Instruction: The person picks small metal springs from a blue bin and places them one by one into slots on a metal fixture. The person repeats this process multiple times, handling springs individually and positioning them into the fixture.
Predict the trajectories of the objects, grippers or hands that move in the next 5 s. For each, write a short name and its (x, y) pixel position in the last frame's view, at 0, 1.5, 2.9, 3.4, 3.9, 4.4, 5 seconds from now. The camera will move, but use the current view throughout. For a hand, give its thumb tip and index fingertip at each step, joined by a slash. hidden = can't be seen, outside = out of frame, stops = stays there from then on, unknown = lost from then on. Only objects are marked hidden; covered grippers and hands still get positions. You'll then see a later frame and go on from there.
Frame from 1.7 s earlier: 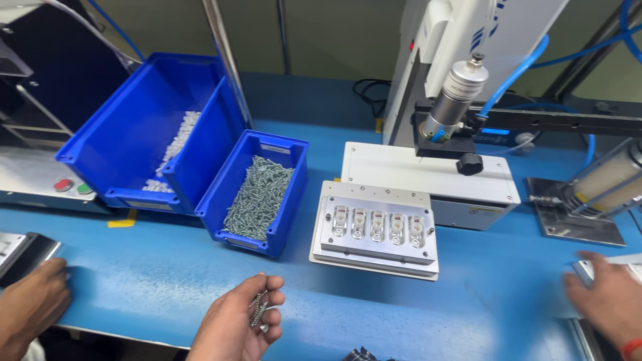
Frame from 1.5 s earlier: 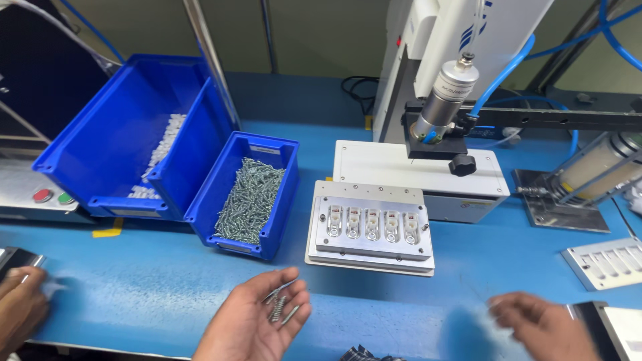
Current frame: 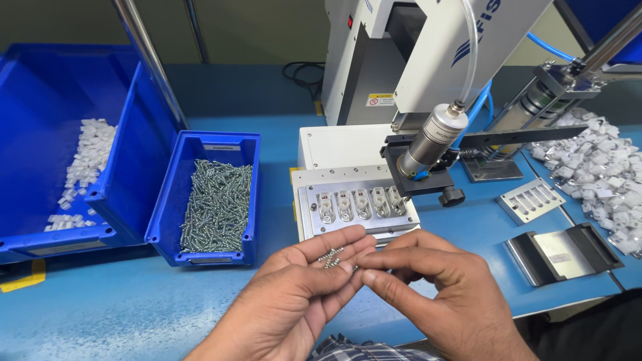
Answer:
handful of small metal springs: (332, 258) (390, 239) (388, 224) (431, 206) (454, 214) (498, 178) (502, 181)
small metal spring: hidden hidden hidden (439, 206) (461, 212) (495, 174) (497, 177)
left hand: (347, 263)/(364, 232) (416, 243)/(403, 201) (395, 226)/(384, 209) (439, 210)/(433, 195) (456, 220)/(461, 232) (484, 192)/(484, 188) (500, 193)/(516, 208)
right hand: (372, 284)/(366, 263) (429, 249)/(415, 239) (446, 176)/(445, 165) (458, 214)/(448, 203) (481, 213)/(467, 211) (505, 170)/(485, 173) (503, 173)/(489, 180)

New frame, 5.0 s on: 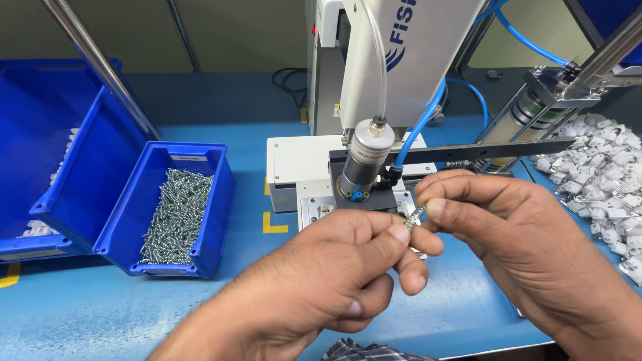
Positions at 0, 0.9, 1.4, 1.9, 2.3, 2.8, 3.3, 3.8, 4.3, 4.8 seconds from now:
handful of small metal springs: (410, 222) (387, 209) (413, 211) (385, 228) (333, 230) (316, 237) (298, 226) (292, 233) (286, 240) (281, 246)
small metal spring: (418, 213) (406, 208) (429, 200) (410, 214) (352, 222) (325, 230) (311, 221) (317, 225) (321, 228) hidden
left hand: (403, 237)/(427, 253) (388, 215)/(406, 212) (399, 216)/(402, 242) (377, 229)/(368, 244) (316, 235)/(334, 273) (289, 268)/(289, 252) (283, 255)/(277, 249) (248, 244)/(272, 273) (246, 257)/(265, 285) (278, 256)/(292, 289)
right hand: (434, 206)/(425, 211) (440, 201)/(424, 208) (463, 194)/(445, 186) (437, 208)/(420, 197) (379, 234)/(377, 216) (346, 211)/(331, 233) (328, 197)/(326, 242) (337, 201)/(338, 185) (320, 226)/(327, 215) (303, 246)/(302, 237)

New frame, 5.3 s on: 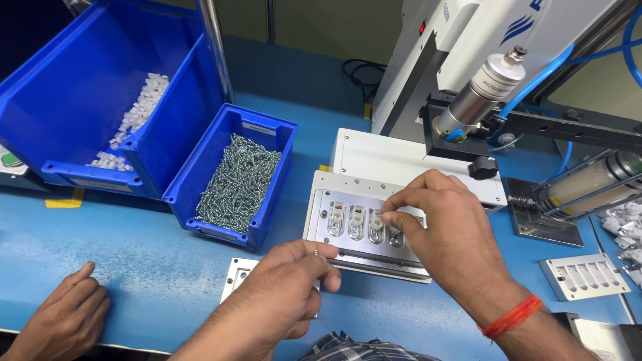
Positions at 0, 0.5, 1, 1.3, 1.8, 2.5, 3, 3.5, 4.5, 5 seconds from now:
handful of small metal springs: (355, 232) (336, 232) (332, 236) (334, 237) (360, 232) (258, 300) (268, 257) (288, 243) (269, 239) (260, 237)
left hand: (326, 261)/(333, 258) (337, 244)/(354, 256) (335, 241)/(351, 259) (343, 237)/(364, 252) (364, 239)/(368, 274) (271, 266)/(275, 255) (278, 261)/(273, 238) (289, 254)/(285, 233) (296, 209)/(293, 216) (260, 236)/(255, 240)
right hand: (387, 218)/(387, 210) (381, 218)/(388, 210) (380, 219)/(384, 212) (372, 218)/(384, 203) (373, 244)/(366, 231) (356, 212)/(360, 206) (355, 211)/(360, 205) (352, 216)/(359, 209) (354, 218)/(351, 218) (335, 213)/(336, 206)

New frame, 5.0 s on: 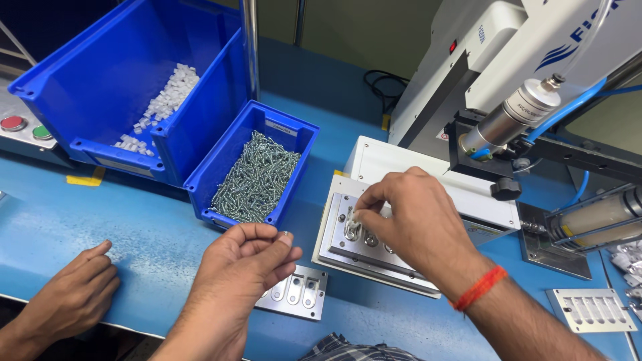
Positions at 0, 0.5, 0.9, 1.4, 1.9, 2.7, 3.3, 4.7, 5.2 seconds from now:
metal fixture loaded with white parts: (376, 239) (390, 241) (257, 168) (214, 188) (255, 186) hidden hidden hidden hidden
empty slotted metal plate: (291, 291) (291, 291) (291, 291) (291, 291) (297, 292) (552, 308) (574, 319) stops
handful of small metal springs: (285, 234) (280, 264) (246, 292) (195, 336) (276, 302) hidden hidden hidden hidden
left hand: (286, 232)/(279, 236) (279, 261)/(282, 258) (237, 306)/(250, 293) (198, 339)/(211, 320) (278, 305)/(289, 295) (275, 203)/(279, 198) (280, 203)/(286, 176) (263, 168)/(282, 164) (259, 157)/(262, 167)
right hand: (361, 217)/(362, 211) (383, 277)/(383, 202) (264, 201)/(286, 154) (217, 224)/(228, 177) (306, 330)/(297, 293) (486, 342)/(497, 311) outside/(463, 334) stops

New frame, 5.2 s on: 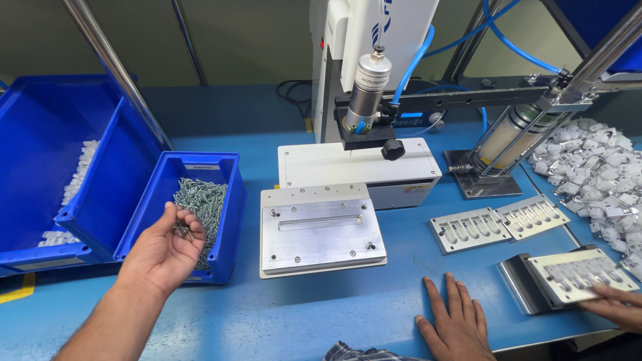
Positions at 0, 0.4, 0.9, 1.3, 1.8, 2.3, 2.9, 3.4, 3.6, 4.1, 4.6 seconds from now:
metal fixture loaded with white parts: (582, 275) (582, 275) (567, 282) (563, 267) (358, 225) (306, 229) (320, 221) stops
empty slotted metal plate: (470, 230) (470, 230) (470, 230) (470, 230) (470, 230) (470, 230) (470, 230) (470, 230) (470, 230) (472, 233) (514, 211)
handful of small metal springs: (183, 228) (184, 232) (178, 224) (174, 226) (147, 224) (198, 344) (234, 328) (249, 336) (253, 327) (279, 308) (298, 295)
left hand: (170, 202)/(177, 210) (179, 210)/(188, 210) (172, 204)/(184, 203) (159, 207)/(176, 203) (142, 205)/(151, 199) (186, 320)/(206, 320) (229, 304)/(244, 305) (238, 316)/(254, 315) (243, 309)/(258, 309) (274, 286)/(286, 287) (293, 278)/(307, 281)
right hand: (420, 320)/(430, 285) (416, 320)/(427, 283) (585, 317)/(544, 251) (567, 295)/(535, 236) (368, 267)/(352, 192) (310, 264)/(287, 198) (409, 201)/(409, 183) (382, 115)/(380, 104) (415, 131)/(411, 120) (439, 245)/(444, 218) (458, 251)/(461, 246)

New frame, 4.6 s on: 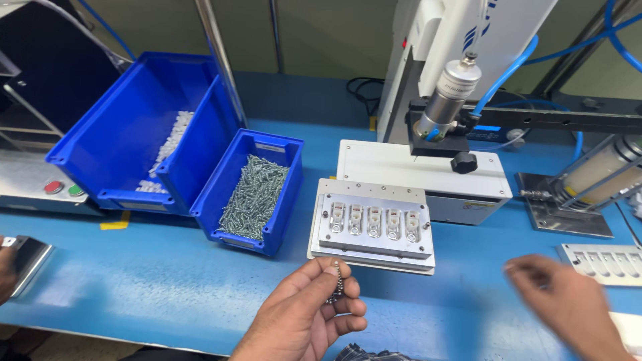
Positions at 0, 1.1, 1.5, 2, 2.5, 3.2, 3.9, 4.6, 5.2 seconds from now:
handful of small metal springs: (336, 285) (362, 263) (340, 276) hidden hidden (323, 272) (328, 282) (334, 293) (405, 279)
small metal spring: hidden (383, 271) (422, 254) (400, 245) (429, 240) (420, 242) (469, 229) hidden hidden
left hand: (333, 267)/(346, 274) (379, 263)/(387, 275) (344, 248)/(353, 262) (330, 253)/(339, 263) (328, 248)/(336, 259) (327, 247)/(337, 258) (324, 250)/(333, 260) (334, 287)/(346, 292) (435, 275)/(444, 277)
right hand: (514, 280)/(519, 275) (394, 284)/(390, 270) (426, 264)/(433, 253) (402, 252)/(410, 245) (433, 253)/(440, 245) (417, 253)/(428, 243) (479, 239)/(492, 227) (461, 220)/(456, 207) (454, 284)/(443, 275)

